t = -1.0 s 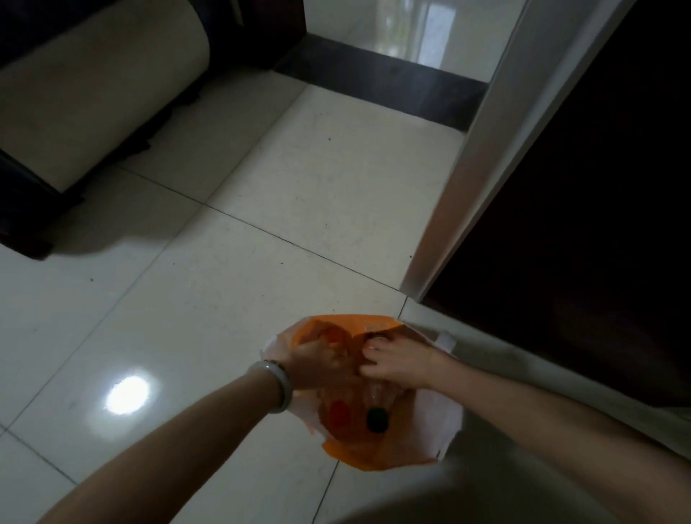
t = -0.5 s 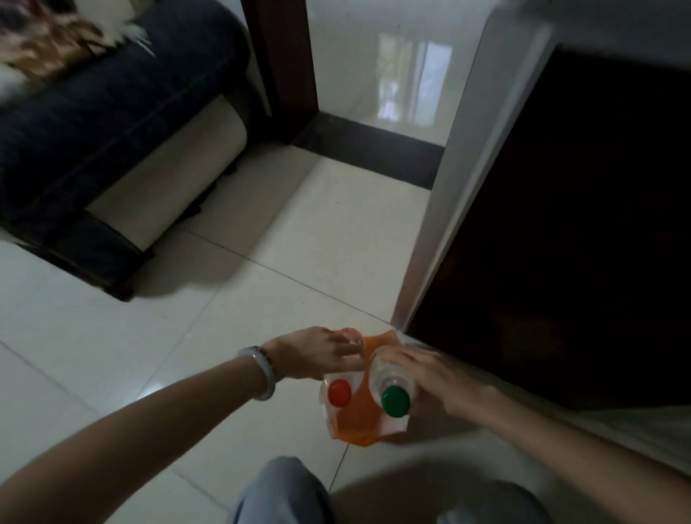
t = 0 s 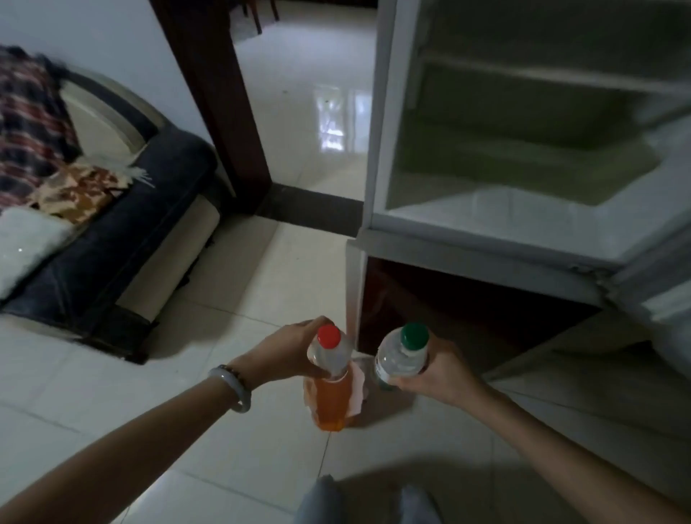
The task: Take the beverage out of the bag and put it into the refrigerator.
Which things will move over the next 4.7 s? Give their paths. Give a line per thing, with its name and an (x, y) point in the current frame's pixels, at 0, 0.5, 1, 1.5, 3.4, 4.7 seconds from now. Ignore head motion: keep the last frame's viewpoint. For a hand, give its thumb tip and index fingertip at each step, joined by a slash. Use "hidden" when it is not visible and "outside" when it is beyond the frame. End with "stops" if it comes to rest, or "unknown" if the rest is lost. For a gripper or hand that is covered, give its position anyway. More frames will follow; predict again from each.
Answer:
red-capped water bottle with red label: (329, 357) (564, 349) outside outside outside (660, 354)
green-capped water bottle: (401, 357) (550, 371) outside outside outside outside
left hand: (334, 371)/(340, 333) (560, 380)/(599, 290) outside outside outside outside
right hand: (389, 381)/(398, 348) (644, 474)/(659, 389) unknown

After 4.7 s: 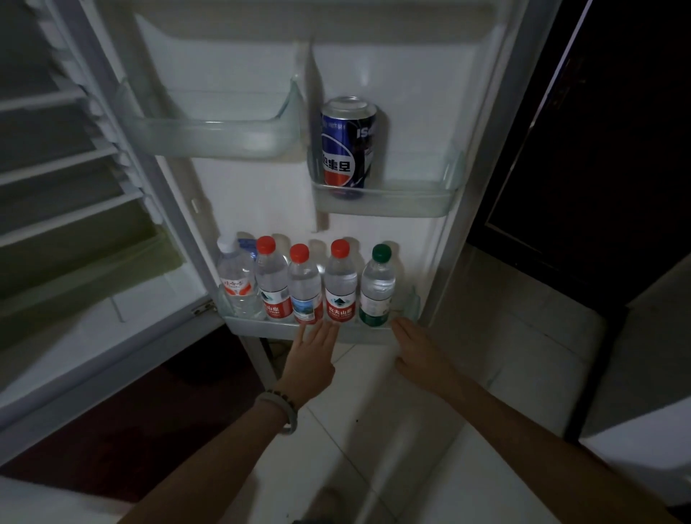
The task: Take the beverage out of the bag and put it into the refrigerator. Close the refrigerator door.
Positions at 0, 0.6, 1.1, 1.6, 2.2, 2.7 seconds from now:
upper refrigerator door: (313, 157) (298, 185) (208, 296) (73, 453) outside outside
left hand: (329, 358)/(336, 317) (271, 434)/(289, 384) (194, 522)/(213, 455) outside outside outside
right hand: (399, 356)/(394, 317) (477, 366)/(505, 310) (357, 500)/(420, 417) outside outside outside

